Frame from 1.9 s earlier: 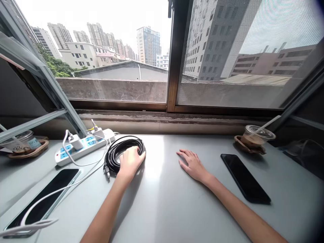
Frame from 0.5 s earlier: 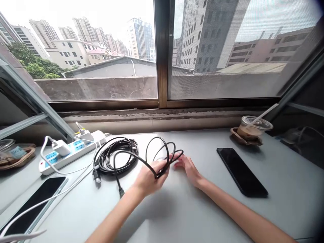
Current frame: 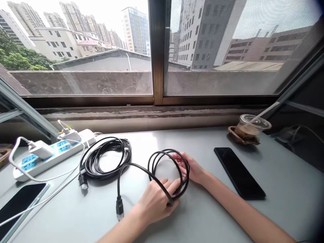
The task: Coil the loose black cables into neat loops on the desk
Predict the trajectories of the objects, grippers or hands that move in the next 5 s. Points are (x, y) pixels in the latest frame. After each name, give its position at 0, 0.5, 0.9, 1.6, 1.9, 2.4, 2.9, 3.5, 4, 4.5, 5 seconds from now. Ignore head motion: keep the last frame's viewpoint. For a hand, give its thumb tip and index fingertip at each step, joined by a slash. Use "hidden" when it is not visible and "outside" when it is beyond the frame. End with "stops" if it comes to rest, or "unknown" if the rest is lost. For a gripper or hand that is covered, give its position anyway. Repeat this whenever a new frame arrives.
black HDMI cable: (166, 174) (171, 181) (165, 176) (173, 176) (173, 178) (167, 171) (149, 157) (137, 118) (120, 104) (110, 105) (118, 101)
left hand: (174, 195)/(182, 184) (184, 207)/(189, 195) (176, 194)/(182, 187) (190, 203)/(181, 208) (188, 209)/(176, 206) (183, 197)/(175, 194) (171, 171)/(160, 185) (117, 125)/(122, 124) (18, 88)/(32, 80) outside/(18, 89) (115, 78)/(123, 132)
right hand: (176, 152)/(170, 159) (179, 153)/(173, 159) (179, 154)/(176, 160) (180, 153)/(191, 162) (181, 152)/(187, 164) (176, 149)/(174, 161) (155, 137)/(161, 154) (142, 108)/(150, 116) (191, 81)/(184, 92) (178, 74)/(165, 77) (141, 75)/(128, 82)

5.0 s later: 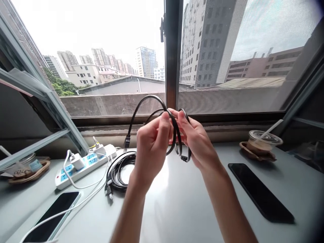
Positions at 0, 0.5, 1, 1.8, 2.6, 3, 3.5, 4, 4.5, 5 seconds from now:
black HDMI cable: (163, 125) (188, 123) (188, 132) (166, 151) (169, 125) (173, 128) (171, 140) (162, 130) (155, 132) (137, 159)
left hand: (170, 116)/(169, 143) (181, 134)/(175, 108) (173, 126)/(170, 112) (157, 130)/(145, 148) (157, 116)/(145, 147) (165, 123)/(162, 130) (163, 129)/(158, 146) (146, 121)/(130, 149) (133, 121)/(118, 157) (112, 115)/(108, 165)
right hand: (177, 110)/(162, 111) (182, 124)/(180, 108) (182, 141)/(178, 130) (173, 141)/(168, 124) (192, 120)/(197, 151) (187, 124)/(193, 142) (178, 129)/(183, 145) (171, 133)/(166, 134) (169, 136)/(167, 135) (160, 140)/(156, 138)

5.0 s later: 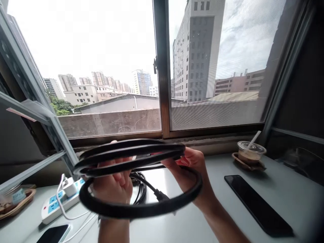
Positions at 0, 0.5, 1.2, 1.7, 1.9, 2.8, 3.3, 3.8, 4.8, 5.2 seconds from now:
black HDMI cable: (138, 175) (136, 171) (162, 163) (175, 171) (170, 173) (175, 176) stops
black HDMI cable: (136, 189) (136, 189) (136, 189) (136, 189) (136, 189) (136, 189) (136, 189) (136, 189) (136, 189) (148, 189)
left hand: (122, 142)/(115, 182) (126, 138)/(123, 160) (154, 151)/(149, 160) (175, 154)/(167, 148) (168, 143)/(166, 152) (156, 156)/(151, 160) (147, 166)/(137, 173) (148, 174)/(141, 182) (147, 176)/(140, 183) (144, 170)/(136, 179)
right hand: (157, 158)/(153, 156) (143, 192)/(142, 182) (166, 146)/(165, 133) (175, 146)/(176, 151) (171, 150)/(167, 135) (174, 161)/(175, 160) (181, 154)/(180, 153) (179, 157)/(178, 157) (176, 162)/(177, 163) (176, 162)/(177, 163)

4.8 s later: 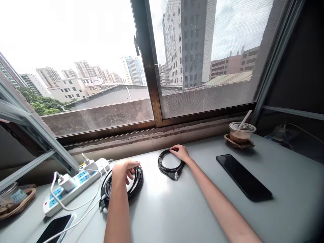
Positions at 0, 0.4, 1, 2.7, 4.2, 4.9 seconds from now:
black HDMI cable: (122, 184) (124, 181) (95, 155) (155, 152) (181, 153) (158, 138)
left hand: (141, 165)/(135, 172) (137, 160)/(130, 169) (92, 139)/(91, 147) unknown
right hand: (170, 149)/(171, 149) (170, 149)/(171, 149) (161, 144)/(163, 150) (228, 115)/(209, 109) (182, 138)/(162, 132) (163, 130)/(161, 133)

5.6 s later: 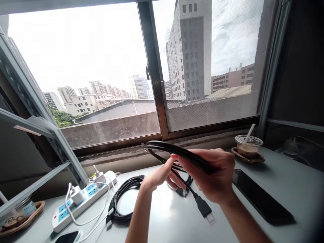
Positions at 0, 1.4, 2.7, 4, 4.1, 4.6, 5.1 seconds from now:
black HDMI cable: hidden hidden (137, 177) (167, 173) (170, 170) (190, 159) (182, 166)
right hand: (177, 158)/(173, 162) (178, 140)/(171, 129) (172, 142)/(174, 139) (163, 154)/(159, 144) (164, 151)/(158, 143) (180, 135)/(172, 130) (187, 160)/(185, 158)

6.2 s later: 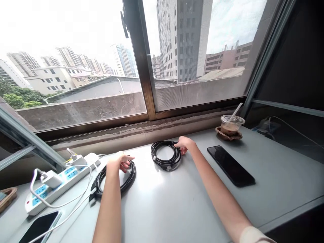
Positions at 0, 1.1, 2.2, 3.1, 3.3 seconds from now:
thin black cable: (114, 178) hidden (111, 132) (137, 138) (140, 136)
right hand: (174, 147)/(178, 150) (168, 139)/(170, 139) (168, 120)/(161, 119) (169, 122)/(171, 97) (155, 135)/(148, 138)

